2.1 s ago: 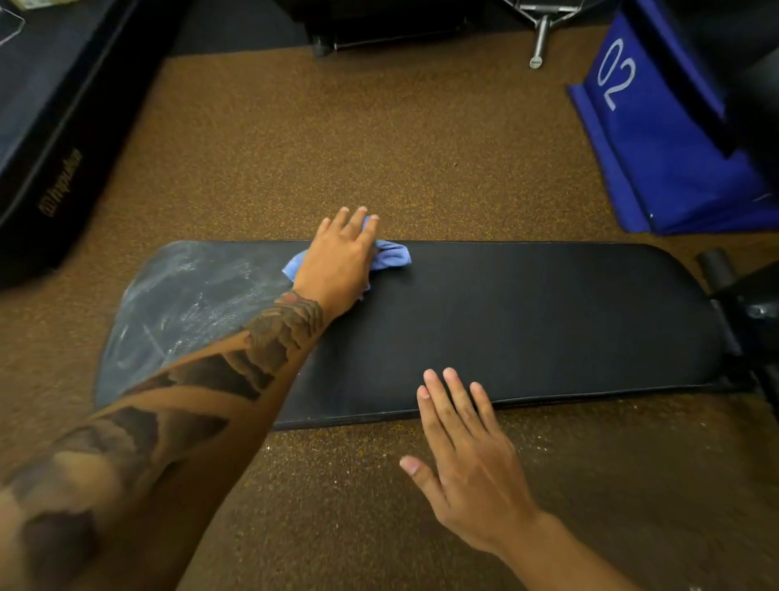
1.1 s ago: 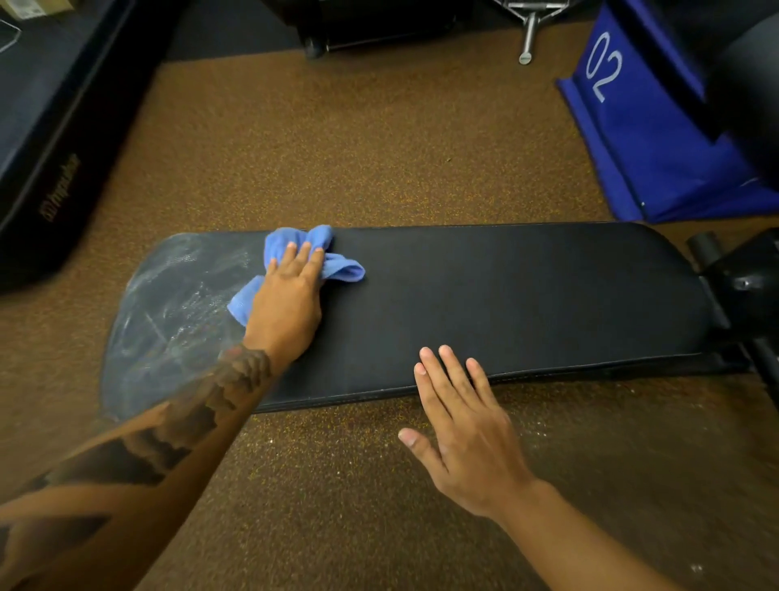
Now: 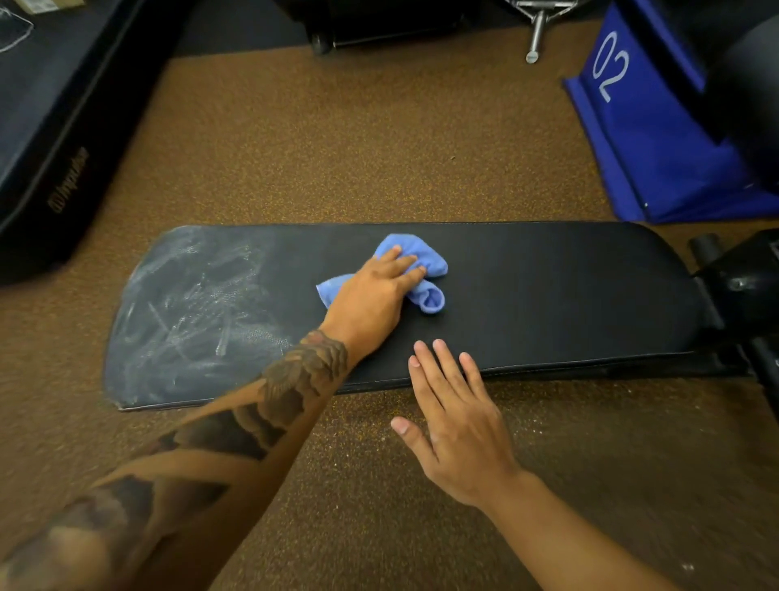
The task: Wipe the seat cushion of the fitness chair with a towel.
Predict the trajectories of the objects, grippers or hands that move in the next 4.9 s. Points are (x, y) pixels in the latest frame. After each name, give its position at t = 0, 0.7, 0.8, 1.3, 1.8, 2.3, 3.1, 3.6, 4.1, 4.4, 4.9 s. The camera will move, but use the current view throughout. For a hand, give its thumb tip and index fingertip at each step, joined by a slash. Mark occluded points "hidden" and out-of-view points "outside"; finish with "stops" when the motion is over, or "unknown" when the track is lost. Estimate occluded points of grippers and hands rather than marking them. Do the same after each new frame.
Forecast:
light blue towel: (394, 277) (392, 305) (364, 286) (360, 338) (356, 307) (346, 317) (335, 312) (332, 340) (276, 337) (345, 314) (334, 335)
left hand: (389, 295)/(412, 271) (399, 321)/(407, 289) (367, 313)/(376, 270) (375, 360)/(385, 317) (385, 328)/(367, 273) (250, 353)/(236, 304) (231, 350)/(218, 310) stops
right hand: (398, 413)/(414, 359) (397, 414)/(415, 358) (397, 413)/(415, 359) (399, 416)/(417, 361) (396, 400)/(411, 353) (305, 332)/(338, 281) (315, 340)/(319, 310) (325, 375)/(325, 342) (269, 373)/(261, 340) (337, 341)/(330, 309) (329, 372)/(316, 336)

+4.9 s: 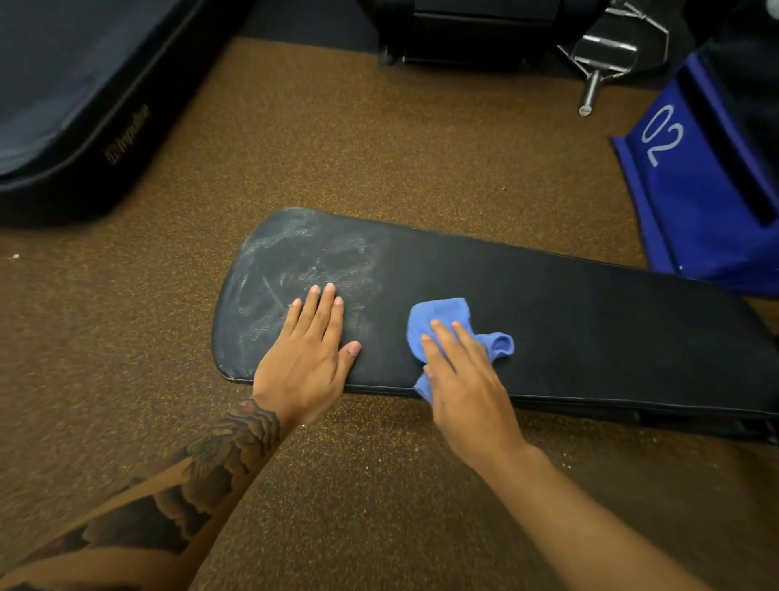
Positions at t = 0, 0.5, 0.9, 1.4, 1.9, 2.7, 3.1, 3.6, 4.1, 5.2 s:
light blue towel: (449, 341) (402, 317) (463, 246) (482, 254) (463, 256) (458, 229) (475, 248) (425, 304) (401, 307) (434, 283)
right hand: (439, 376)/(432, 339) (388, 351)/(385, 315) (433, 262)/(444, 250) (455, 278)/(464, 255) (439, 279)/(444, 259) (422, 232)/(428, 231) (451, 271)/(454, 255) (409, 343)/(406, 310) (389, 349)/(386, 310) (414, 326)/(411, 284)

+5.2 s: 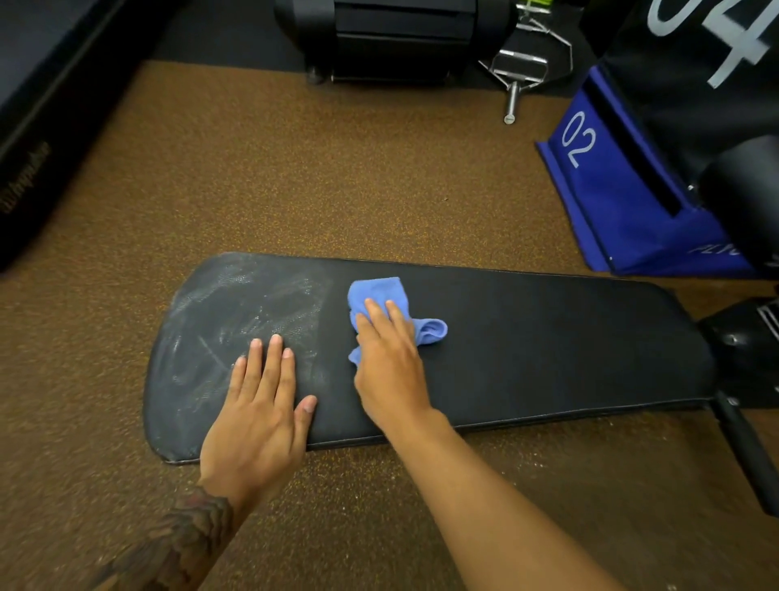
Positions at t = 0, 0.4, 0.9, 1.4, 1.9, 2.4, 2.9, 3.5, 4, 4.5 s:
light blue towel: (387, 317) (414, 370) (339, 375) (363, 314) (334, 328) (341, 348) (315, 329) (334, 388) (320, 399) (302, 339)
left hand: (308, 395)/(283, 353) (308, 393)/(283, 352) (301, 392)/(280, 352) (299, 393)/(280, 350) (293, 396)/(277, 354) (348, 360)/(333, 309) (325, 361)/(331, 309) (342, 413)/(357, 357) (326, 433)/(341, 380) (306, 378)/(316, 315)
right hand: (372, 364)/(364, 321) (406, 417)/(394, 373) (330, 427)/(316, 383) (334, 347)/(341, 309) (306, 359)/(308, 325) (361, 450)/(377, 389) (350, 469)/(385, 401) (342, 484)/(382, 403) (337, 489)/(387, 402) (336, 488)/(385, 402)

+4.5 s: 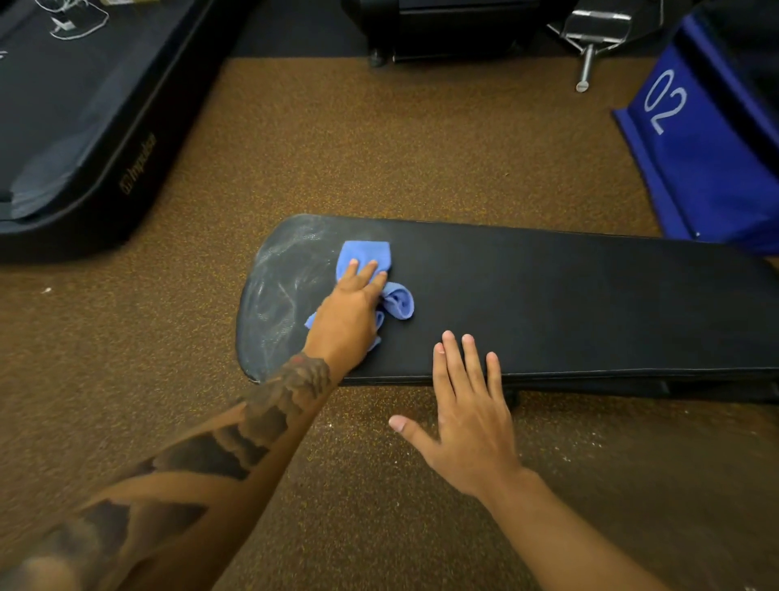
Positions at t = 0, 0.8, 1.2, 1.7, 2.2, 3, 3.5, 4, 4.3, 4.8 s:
light blue towel: (364, 289) (396, 255) (419, 284) (380, 231) (417, 234) (400, 220) (438, 233) (407, 284) (382, 253) (420, 282)
left hand: (367, 324)/(377, 268) (408, 274)/(410, 230) (414, 308)/(439, 278) (387, 252)/(396, 212) (418, 259)/(436, 222) (411, 232)/(420, 215) (442, 252)/(456, 211) (402, 315)/(420, 269) (383, 276)/(394, 233) (416, 303)/(437, 264)

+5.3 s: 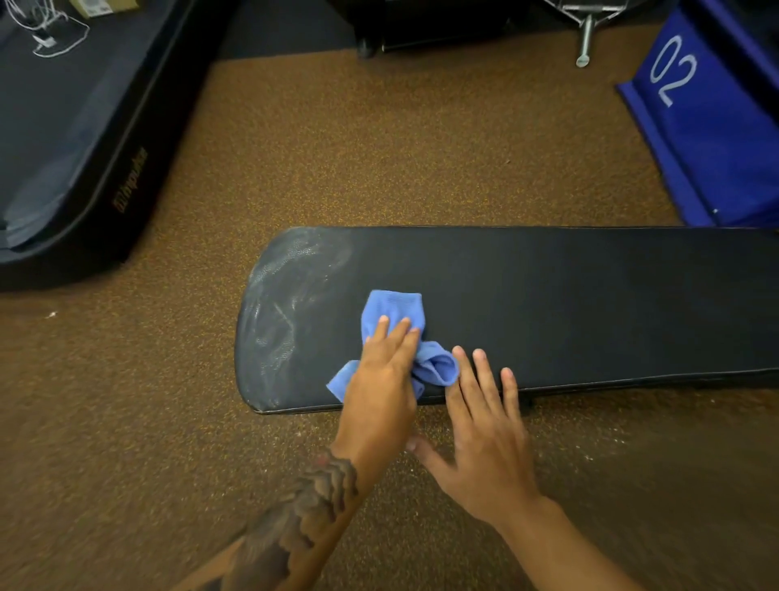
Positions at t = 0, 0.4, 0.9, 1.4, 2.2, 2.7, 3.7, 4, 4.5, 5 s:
light blue towel: (393, 345) (386, 292) (393, 322) (370, 341) (362, 348) (364, 338) (331, 338) (363, 269) (365, 280) (363, 266)
left hand: (403, 363)/(412, 318) (384, 321)/(395, 279) (397, 347)/(407, 302) (384, 360)/(383, 312) (382, 360)/(370, 310) (283, 413)/(271, 367) (287, 414)/(277, 369) stops
right hand: (405, 433)/(448, 365) (407, 432)/(451, 364) (410, 437)/(450, 365) (409, 443)/(449, 364) (390, 404)/(431, 339) (317, 370)/(343, 317) (325, 378)/(326, 345) (347, 291)/(353, 271) (355, 301)/(359, 278) (351, 288)/(358, 268)

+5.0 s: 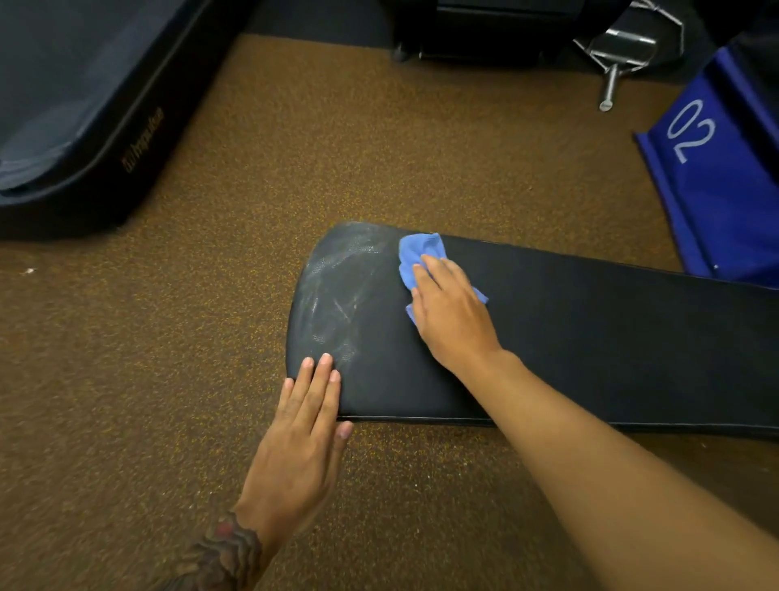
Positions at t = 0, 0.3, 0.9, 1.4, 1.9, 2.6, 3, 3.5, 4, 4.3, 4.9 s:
light blue towel: (431, 274) (444, 233) (433, 244) (456, 270) (400, 284) (409, 322) (415, 256) (433, 289) (404, 364) (374, 304) (349, 386)
left hand: (347, 421)/(336, 371) (347, 421)/(336, 371) (347, 420)/(336, 371) (349, 418)/(336, 371) (348, 421)/(337, 371) (352, 419)/(338, 372) (348, 419)/(336, 369) (347, 421)/(336, 370) (347, 422)/(335, 372) (346, 421)/(333, 369) (336, 427)/(325, 356)
right hand: (418, 295)/(422, 275) (429, 240)/(436, 236) (417, 264)/(426, 249) (443, 304)/(449, 274) (385, 325)/(387, 292) (396, 373)/(393, 330) (401, 286)/(399, 265) (414, 327)/(425, 294) (403, 408)/(395, 362) (367, 340)/(363, 312) (349, 368)/(352, 330)

